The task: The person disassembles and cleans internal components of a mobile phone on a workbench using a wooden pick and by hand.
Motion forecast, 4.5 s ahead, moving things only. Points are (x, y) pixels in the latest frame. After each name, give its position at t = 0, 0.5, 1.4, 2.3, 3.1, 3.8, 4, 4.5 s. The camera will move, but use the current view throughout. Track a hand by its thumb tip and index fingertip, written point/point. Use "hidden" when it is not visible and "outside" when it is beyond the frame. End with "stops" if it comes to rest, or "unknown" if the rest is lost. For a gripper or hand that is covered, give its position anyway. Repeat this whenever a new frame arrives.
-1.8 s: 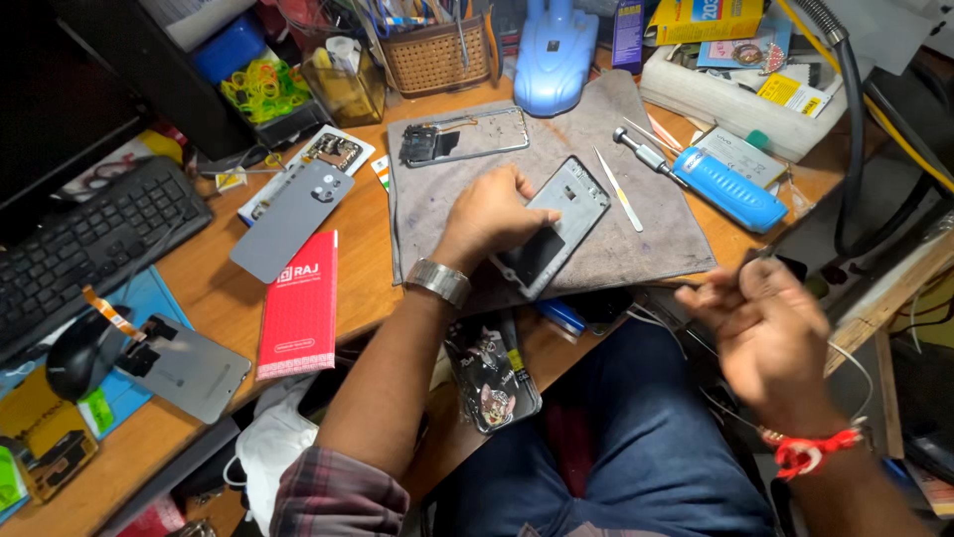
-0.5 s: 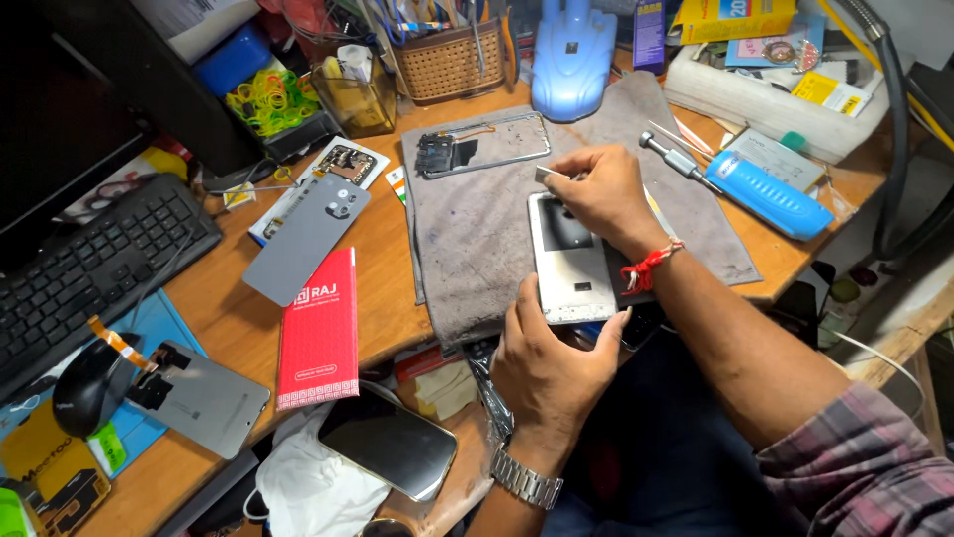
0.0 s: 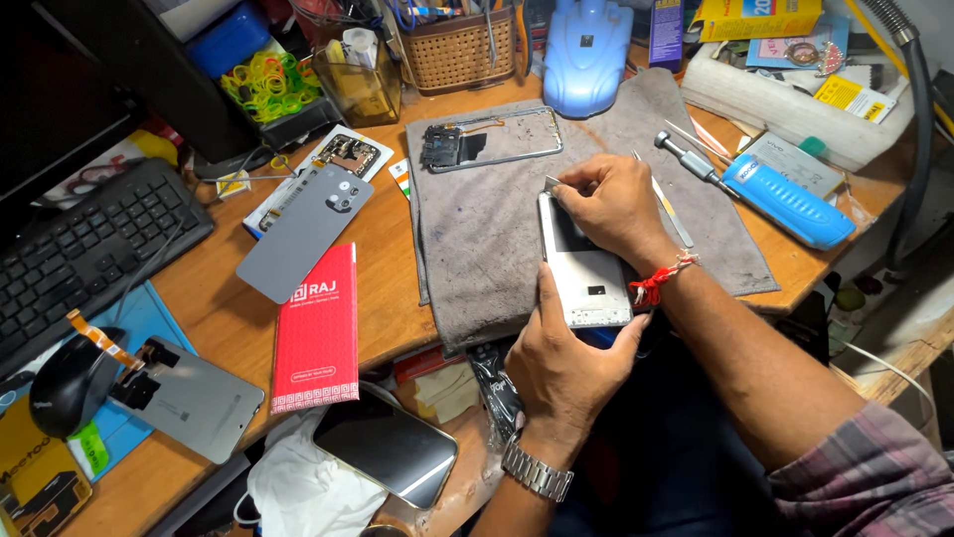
silver phone mid-frame: (583, 260) (583, 262) (577, 261) (566, 252) (562, 248) (556, 250) stops
small razor blade: (552, 183) (546, 188) (547, 191) (555, 200) (549, 177) (532, 273) (535, 268) (529, 251)
left hand: (645, 322)/(538, 265) (638, 324)/(542, 267) (637, 325)/(539, 274) (613, 318)/(530, 281) (596, 319)/(519, 300) (591, 325)/(518, 299) stops
right hand: (559, 189)/(561, 182) (554, 197)/(553, 191) (554, 196)/(555, 188) (561, 213)/(561, 202) (552, 183)/(558, 175) (537, 284)/(533, 277) (543, 278)/(538, 269) (531, 259)/(535, 252)

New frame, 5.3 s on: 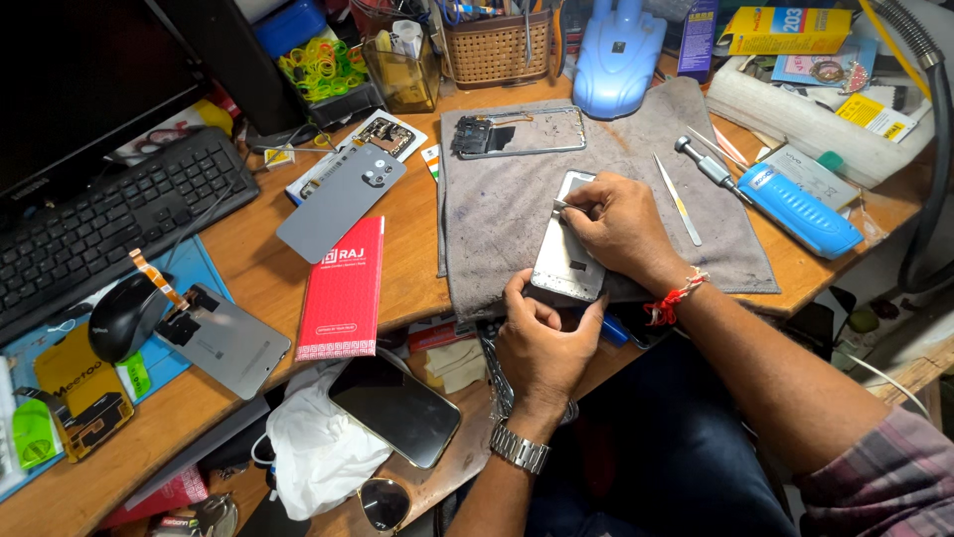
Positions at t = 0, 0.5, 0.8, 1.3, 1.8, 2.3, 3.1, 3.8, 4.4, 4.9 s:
small razor blade: (560, 207) (538, 267) (542, 276) (541, 278) (640, 216) stops
thin wooden-handled brush: hidden hidden hidden hidden hidden hidden hidden (657, 235) (700, 139) (623, 117)
left hand: (603, 304)/(532, 277) (590, 305)/(531, 270) (588, 305)/(534, 272) (588, 302)/(531, 265) (587, 292)/(503, 252) (447, 337)/(407, 316) (440, 369)/(408, 355) (646, 306)/(611, 240) (626, 239)/(558, 195) (596, 247)/(532, 209)
right hand: (566, 214)/(566, 206) (549, 273)/(547, 266) (550, 284)/(549, 275) (549, 288)/(547, 277) (640, 170)/(645, 150) outside outside (712, 168)/(687, 182) (658, 159)/(645, 158) (608, 138)/(608, 135)

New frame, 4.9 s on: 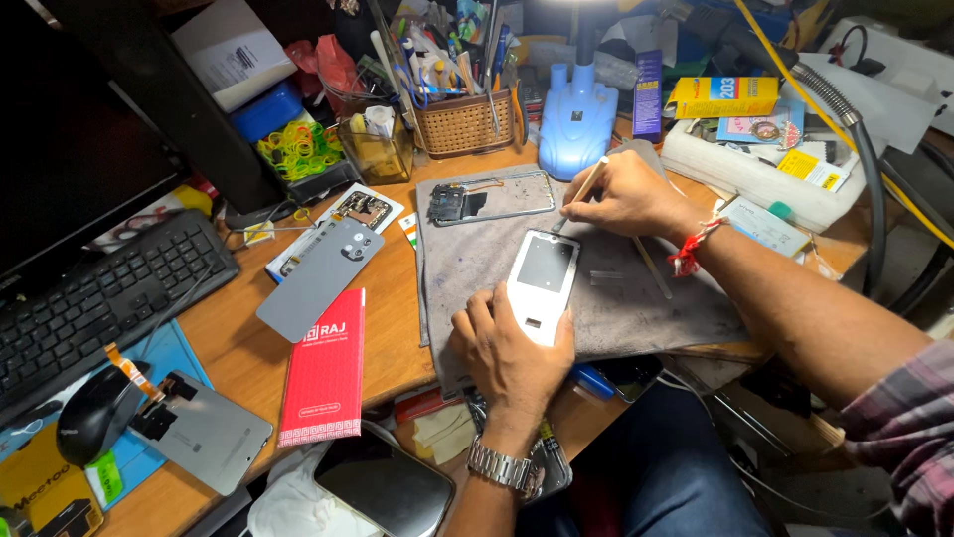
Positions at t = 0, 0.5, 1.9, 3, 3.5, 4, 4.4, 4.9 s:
silver phone mid-frame: (540, 289) (541, 287) (543, 286) (559, 305) (554, 306) (556, 308) (544, 278) (513, 253)
thin wooden-handled brush: (581, 192) (571, 196) (744, 203) (656, 261) (628, 245) (617, 200) (781, 228) (593, 161)
left hand: (569, 318)/(504, 284) (568, 318)/(505, 284) (592, 294)/(513, 262) (574, 337)/(561, 279) (571, 338)/(558, 283) (577, 343)/(563, 280) (557, 243)/(535, 232) (452, 214)/(508, 204)
right hand: (570, 212)/(569, 209) (563, 212)/(563, 208) (717, 206)/(705, 201) (629, 289)/(622, 284) (609, 271)/(609, 264) (598, 228)/(600, 222) (743, 217)/(747, 208) (561, 167)/(561, 162)

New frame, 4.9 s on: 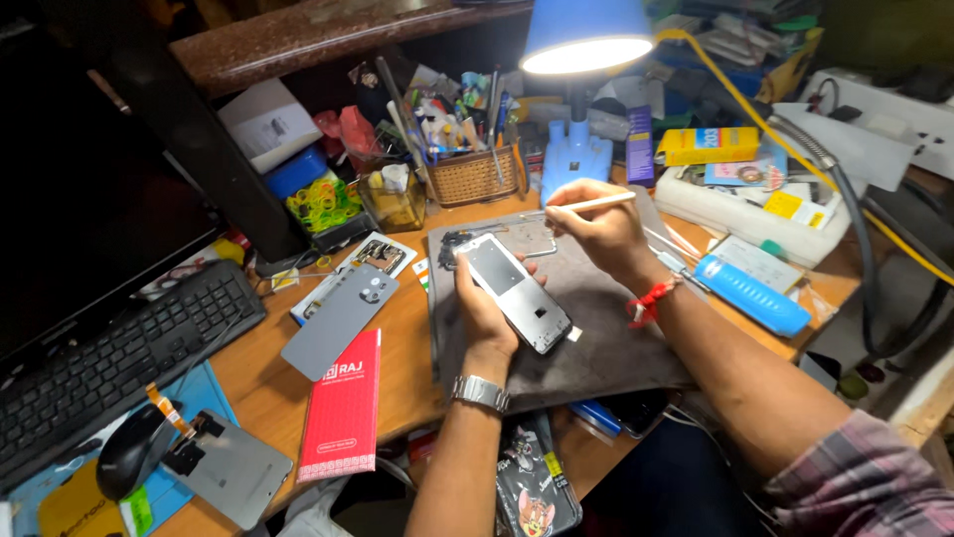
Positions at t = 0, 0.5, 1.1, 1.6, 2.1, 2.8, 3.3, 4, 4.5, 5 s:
thin wooden-handled brush: (581, 206) (521, 222) (527, 222) (523, 202) (521, 203) (533, 211) (554, 239) (528, 224) (533, 241) (530, 250)
left hand: (454, 259)/(507, 247) (440, 264)/(481, 235) (441, 257)/(487, 230) (440, 254)/(494, 235) (448, 257)/(500, 236) (450, 253)/(506, 238) (448, 252)/(510, 231) (457, 244)/(533, 246) (458, 252)/(521, 242) (452, 253)/(513, 242)
right hand: (551, 212)/(552, 208) (500, 226)/(504, 222) (499, 232)/(498, 228) (498, 213)/(503, 211) (501, 206)/(507, 202) (509, 226)/(513, 223) (529, 267)/(528, 266) (498, 232)/(499, 229) (506, 255)/(508, 247) (505, 264)/(505, 258)

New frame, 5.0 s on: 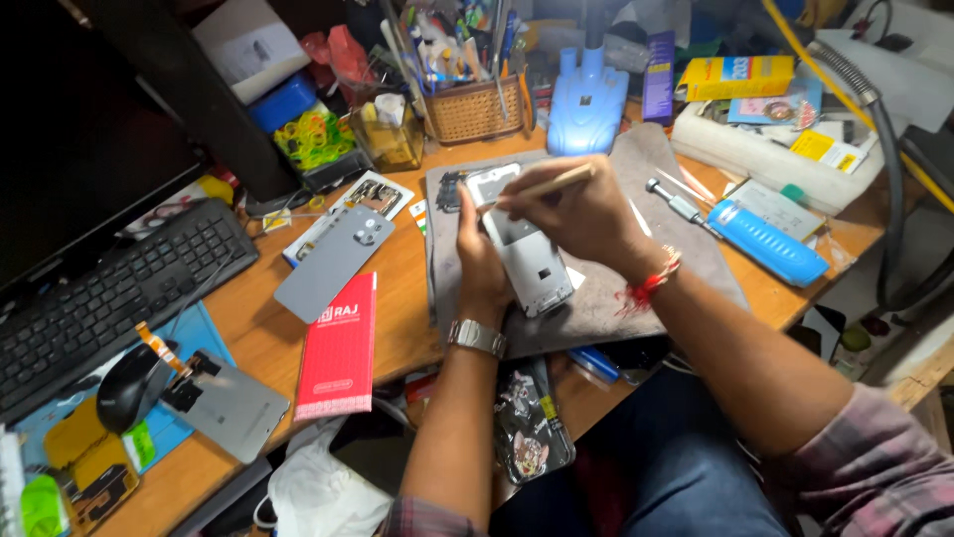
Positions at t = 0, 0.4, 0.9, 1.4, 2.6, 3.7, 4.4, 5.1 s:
silver phone mid-frame: (520, 240) (509, 242) (505, 233) (496, 230) (523, 240) stops
thin wooden-handled brush: (540, 188) (551, 236) (564, 248) (554, 254) (594, 305) (614, 180) (589, 203) (580, 172)
left hand: (454, 191)/(520, 181) (437, 195)/(508, 178) (444, 193)/(511, 173) (435, 192)/(502, 173) (460, 178)/(528, 164) (472, 195)/(539, 179) (472, 189)/(536, 177) (463, 197)/(544, 190)
right hand: (511, 203)/(512, 196) (519, 266)/(520, 262) (536, 271)/(540, 263) (529, 274)/(534, 269) (554, 319)/(550, 314) (583, 179)/(591, 175) (564, 233)/(571, 227) (548, 190)/(552, 180)

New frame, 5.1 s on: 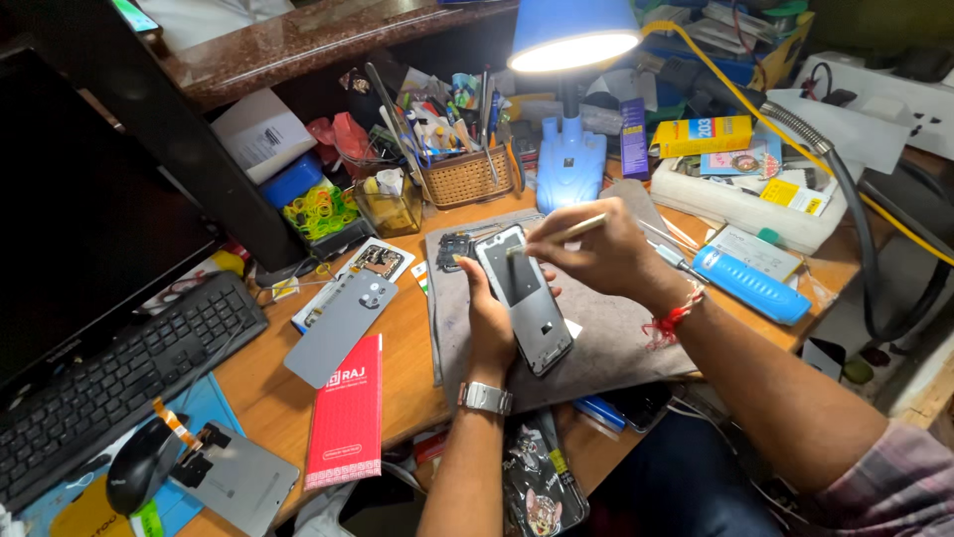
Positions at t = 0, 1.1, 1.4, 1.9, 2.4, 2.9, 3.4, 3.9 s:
thin wooden-handled brush: (560, 236) (532, 290) (521, 304) (630, 261) (569, 255) (580, 286) (587, 248) (573, 251)
right hand: (533, 254)/(536, 244) (509, 302)/(506, 249) (506, 327)/(495, 284) (606, 261)/(575, 242) (536, 240)/(537, 230) (545, 302)/(544, 291) (566, 255)/(565, 251) (554, 266)/(556, 264)

